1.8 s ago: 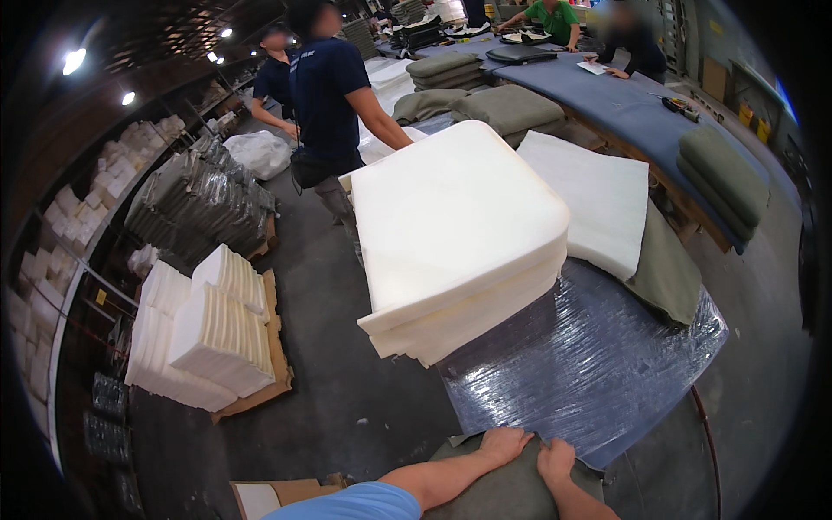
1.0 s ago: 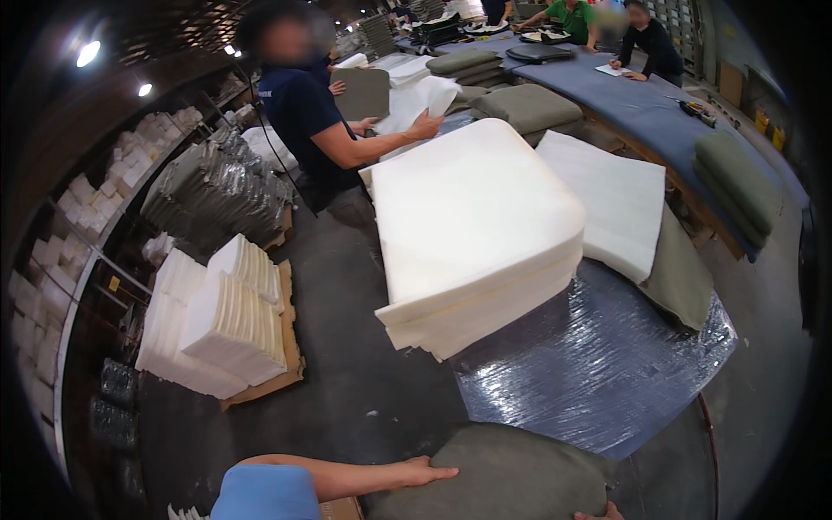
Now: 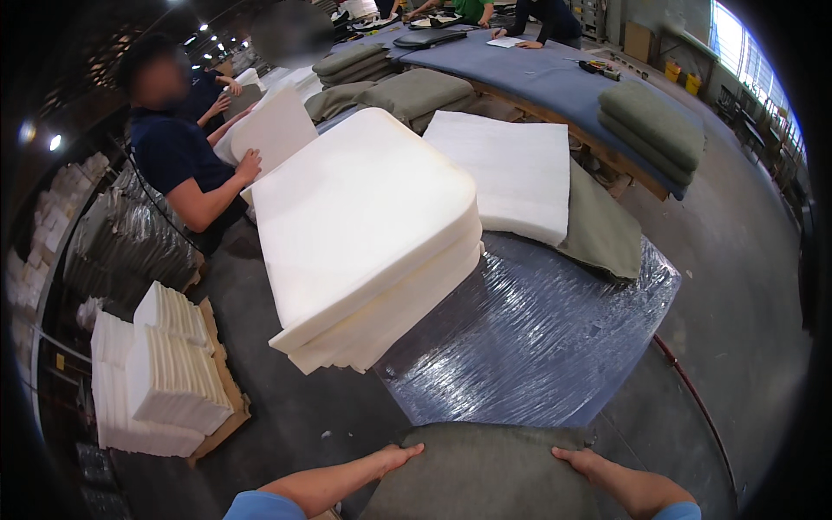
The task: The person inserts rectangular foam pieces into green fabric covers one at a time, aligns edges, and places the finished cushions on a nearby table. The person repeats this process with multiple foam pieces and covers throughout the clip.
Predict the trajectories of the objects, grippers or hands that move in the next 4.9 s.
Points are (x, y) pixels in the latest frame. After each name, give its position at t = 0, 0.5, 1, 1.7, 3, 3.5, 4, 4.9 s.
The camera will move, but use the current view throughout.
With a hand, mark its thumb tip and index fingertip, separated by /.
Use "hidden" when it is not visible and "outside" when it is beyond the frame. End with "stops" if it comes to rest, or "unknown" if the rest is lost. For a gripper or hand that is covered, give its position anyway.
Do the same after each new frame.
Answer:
green fabric-covered foam cushion: (486, 476) (486, 474) (485, 476) (489, 480) (468, 458) (471, 462) (471, 465) (529, 473)
left hand: (426, 443)/(415, 458) (427, 441)/(418, 457) (423, 436)/(417, 454) (413, 476)/(398, 479) (421, 423)/(424, 420) (409, 438)/(417, 434) (408, 443)/(411, 437) outside/(549, 487)
right hand: (550, 450)/(561, 458) (553, 445)/(560, 458) (555, 442)/(554, 457) (560, 484)/(566, 496) (557, 438)/(564, 433) (558, 440)/(564, 431) (566, 436)/(569, 432) (574, 454)/(554, 443)

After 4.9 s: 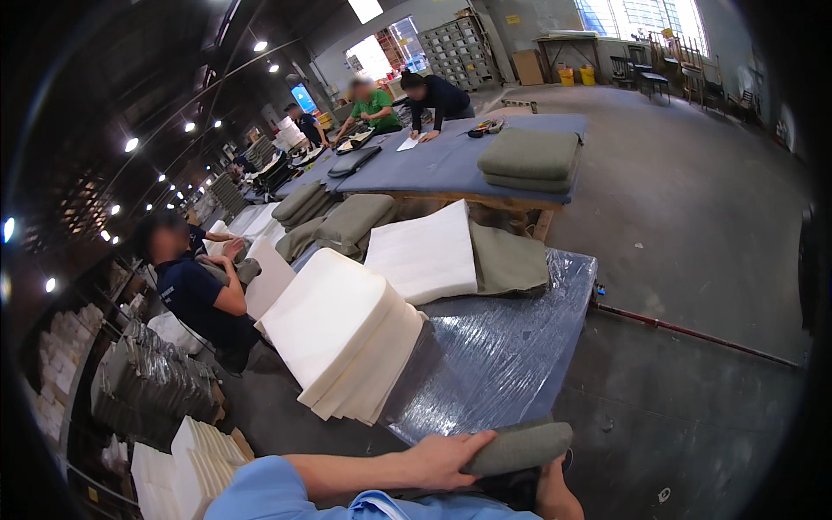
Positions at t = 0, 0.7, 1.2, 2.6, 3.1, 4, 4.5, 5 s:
green fabric-covered foam cushion: (512, 450) (490, 456) (481, 462) (478, 480) (480, 483) (448, 491) (439, 494) (444, 510)
left hand: (476, 479)/(493, 433) (444, 473)/(468, 430) (436, 485)/(473, 439) (531, 451)/(539, 447) (537, 461)/(539, 459) (557, 459)/(552, 453) stops
right hand: (568, 432)/(550, 432) (562, 440)/(545, 442) (560, 445)/(540, 447) (556, 460)/(536, 466) (549, 464)/(530, 474) (548, 466)/(530, 477) (534, 465)/(524, 474) (528, 467)/(523, 472)

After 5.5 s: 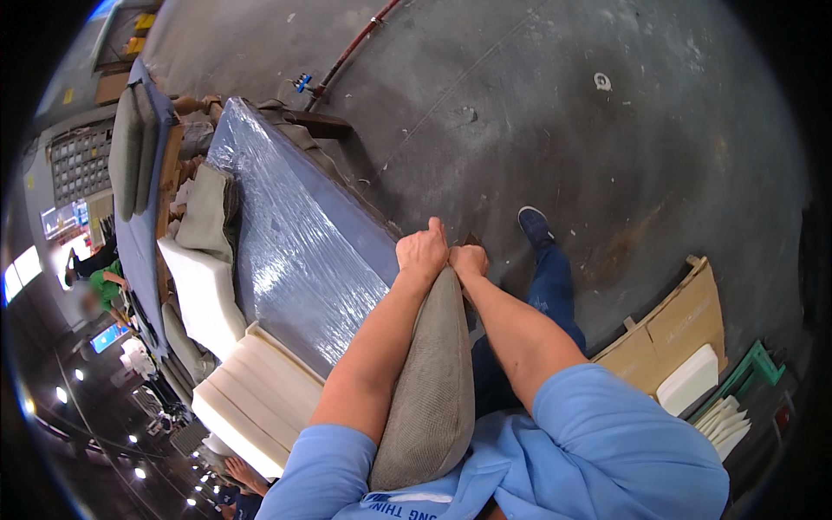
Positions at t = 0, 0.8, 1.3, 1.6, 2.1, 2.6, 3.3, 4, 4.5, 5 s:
green fabric-covered foam cushion: (432, 387) (409, 382) (408, 391) (400, 401) (350, 451) (363, 448) (364, 471) (456, 414) (493, 371) (506, 365)
left hand: (441, 228)/(432, 232) (374, 424)/(378, 424) (360, 440)/(388, 435) (343, 451)/(366, 437) (331, 492)/(331, 478) (332, 492)/(338, 478) (428, 442)/(372, 425) (464, 412)/(454, 352) (422, 314)/(396, 304) (402, 308)/(397, 306)
right hand: (454, 250)/(458, 255) (463, 303)/(438, 304) (434, 275)/(419, 286) (429, 257)/(420, 281) (349, 457)/(312, 404) (311, 373)/(345, 360) (376, 437)/(384, 396) (422, 300)/(417, 288) (402, 291)/(400, 283) (410, 290)/(417, 281)

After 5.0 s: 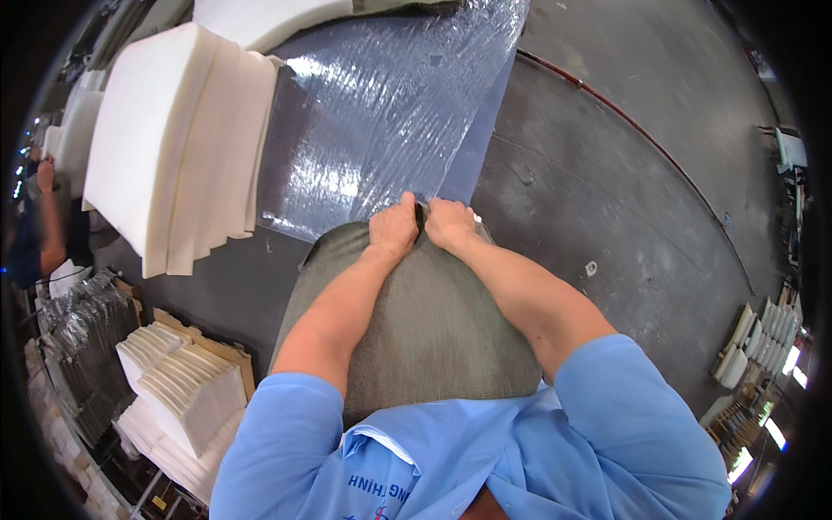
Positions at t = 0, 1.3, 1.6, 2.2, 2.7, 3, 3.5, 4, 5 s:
green fabric-covered foam cushion: (426, 328) (421, 334) (416, 326) (362, 335) (351, 320) (363, 307) (397, 299) (393, 271) (370, 231)
left hand: (407, 213)/(405, 207) (417, 202)/(410, 188) (359, 372)/(364, 348) (218, 341)/(230, 327) (207, 333)/(228, 305) (223, 316)/(248, 293) (206, 307)/(246, 266) (204, 300)/(224, 253) (279, 331)/(277, 294)
right hand: (433, 212)/(437, 213) (424, 198)/(429, 196) (483, 238)/(475, 220) (467, 368)/(479, 300) (498, 342)/(511, 261) (504, 338)/(519, 256) (544, 320)/(552, 255) (546, 283)/(555, 226) (525, 136)/(468, 67)

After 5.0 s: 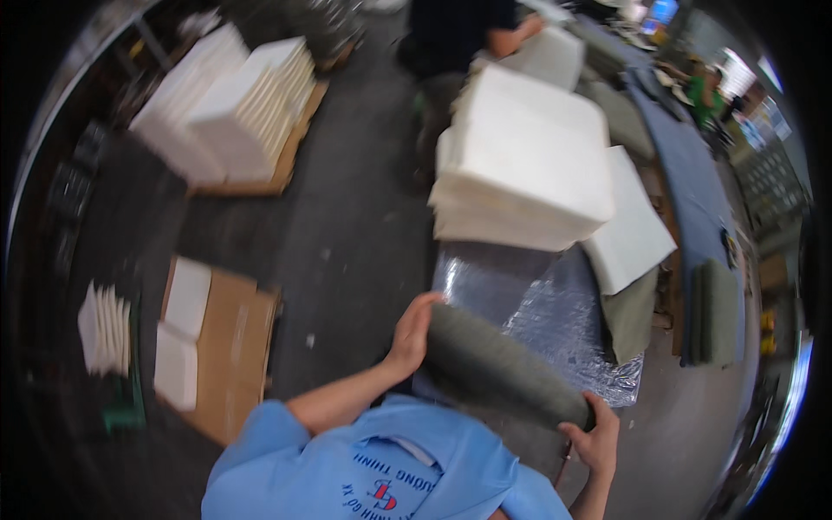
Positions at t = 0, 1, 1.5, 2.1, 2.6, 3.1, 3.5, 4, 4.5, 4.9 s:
green fabric-covered foam cushion: (502, 368) (486, 365) (478, 372) (482, 381) (481, 372) (497, 361) (486, 365) (485, 370) (487, 378) (486, 385)
left hand: (424, 307)/(441, 298) (419, 336)/(421, 324) (414, 357)/(419, 346) (420, 359)/(426, 352) (426, 358)/(431, 355) (418, 349)/(422, 345) (410, 346)/(417, 346) stops
right hand: (560, 431)/(587, 394) (518, 404)/(535, 364) (527, 422)/(539, 374) (432, 347)/(430, 325) (419, 329)/(427, 328) (422, 340)/(433, 334) (406, 340)/(417, 336) (411, 337)/(416, 337) (413, 338)/(417, 338) (409, 331)/(412, 333)

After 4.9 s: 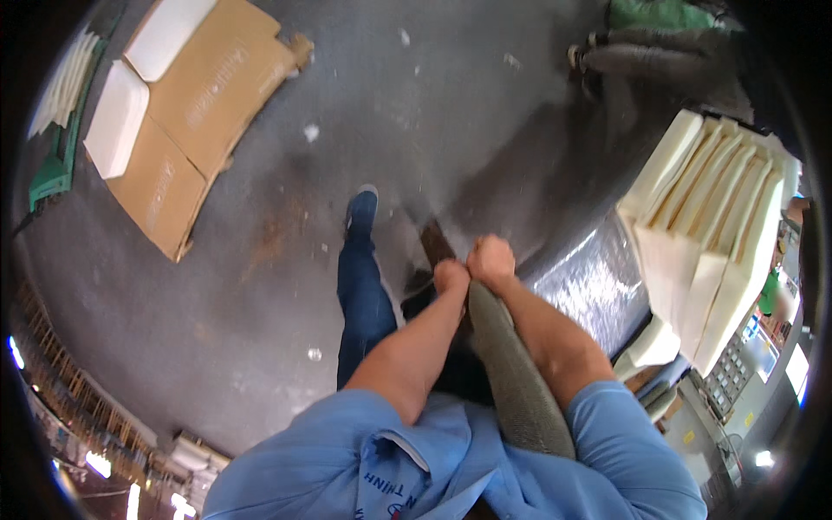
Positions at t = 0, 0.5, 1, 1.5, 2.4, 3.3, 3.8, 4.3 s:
green fabric-covered foam cushion: (516, 377) (484, 388) (518, 447) (448, 372) (432, 380) (432, 381) (434, 378) (533, 476)
left hand: (458, 254)/(458, 261) (463, 422)/(500, 408) (488, 394)/(506, 398) (502, 329)/(520, 297) (519, 323)/(507, 307) (519, 320)/(507, 298) (523, 304)/(508, 286) (494, 485)/(485, 462)
right hand: (476, 247)/(475, 247) (470, 239)/(478, 240) (581, 396)/(578, 387) (521, 333)/(532, 321) (518, 329)/(514, 327) (523, 339)/(520, 339) (526, 335)/(526, 336) (532, 502)/(525, 484)

